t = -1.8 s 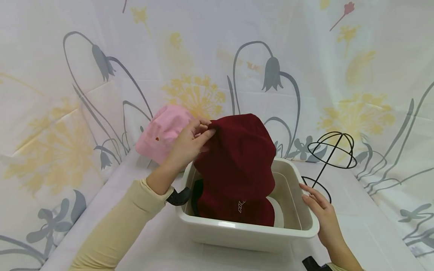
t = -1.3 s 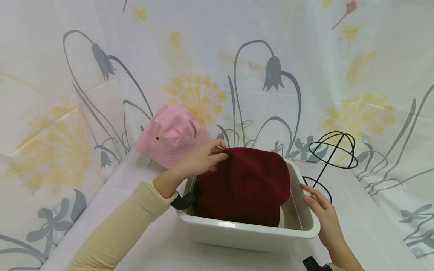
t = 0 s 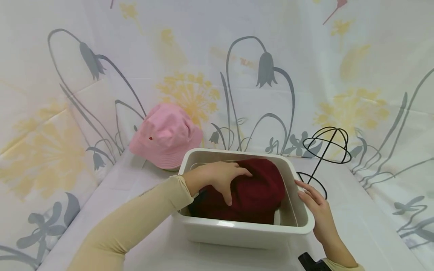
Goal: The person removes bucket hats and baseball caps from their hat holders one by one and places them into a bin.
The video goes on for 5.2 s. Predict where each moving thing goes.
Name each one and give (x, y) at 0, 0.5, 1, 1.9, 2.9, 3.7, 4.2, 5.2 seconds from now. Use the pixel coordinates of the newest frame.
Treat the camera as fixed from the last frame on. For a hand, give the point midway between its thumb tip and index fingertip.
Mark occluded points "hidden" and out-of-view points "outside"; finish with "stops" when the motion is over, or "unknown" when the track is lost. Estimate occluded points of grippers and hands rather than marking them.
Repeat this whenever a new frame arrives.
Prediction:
left hand: (243, 189) (244, 195) (243, 192) (237, 166) (196, 150) (163, 139) (155, 133) (156, 125)

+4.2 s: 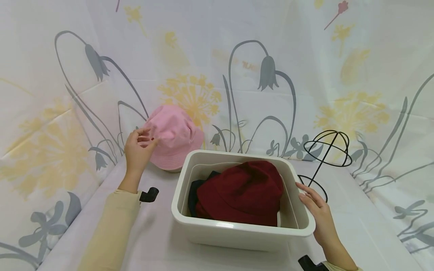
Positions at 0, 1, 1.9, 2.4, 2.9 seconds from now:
pink bucket hat: (170, 135) (170, 135) (173, 136) (170, 135) (170, 126)
left hand: (158, 134) (158, 126) (152, 123) (151, 114) (151, 101)

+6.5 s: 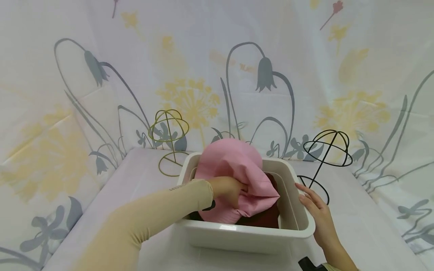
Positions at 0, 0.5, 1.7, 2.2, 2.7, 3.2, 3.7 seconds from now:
pink bucket hat: (236, 176) (236, 177) (243, 188) (247, 197) (247, 195) (244, 194) (242, 194)
left hand: (247, 202) (242, 198) (247, 195) (248, 207) (248, 202) (240, 184) (224, 177)

